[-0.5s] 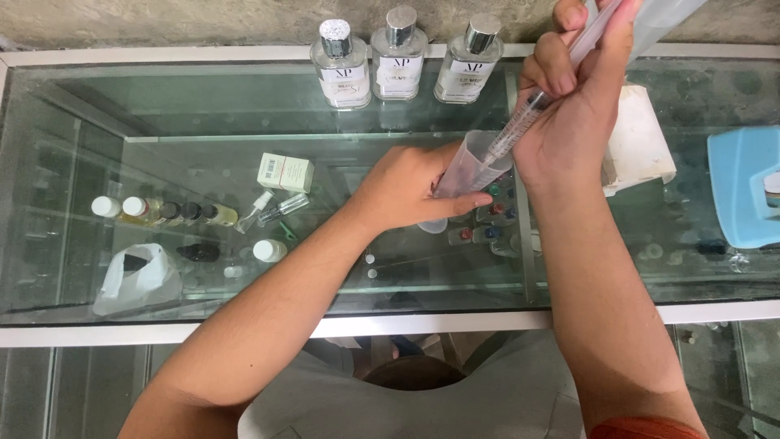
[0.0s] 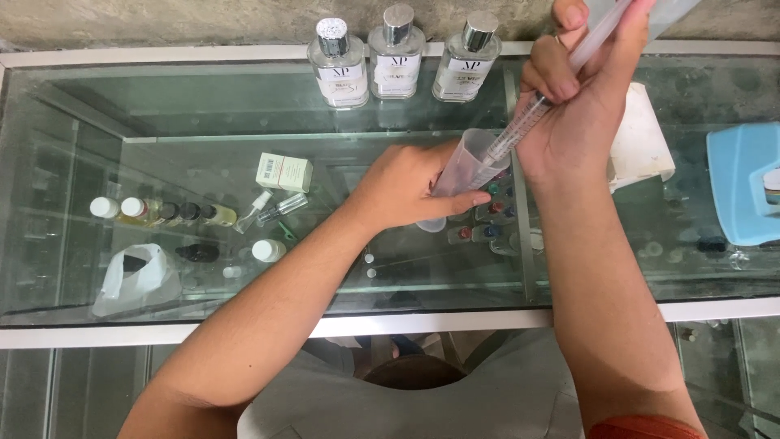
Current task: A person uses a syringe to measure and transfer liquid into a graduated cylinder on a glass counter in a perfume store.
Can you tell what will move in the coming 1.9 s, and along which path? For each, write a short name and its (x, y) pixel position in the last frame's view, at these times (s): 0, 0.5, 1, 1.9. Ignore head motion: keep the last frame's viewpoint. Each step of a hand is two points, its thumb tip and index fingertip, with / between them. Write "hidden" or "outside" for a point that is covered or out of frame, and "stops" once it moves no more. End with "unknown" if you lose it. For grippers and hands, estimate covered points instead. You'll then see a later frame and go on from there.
right hand: (644, 10)/(575, 25) (686, 17)/(607, 22) (639, 35)/(612, 36) (583, 56)/(622, 49)

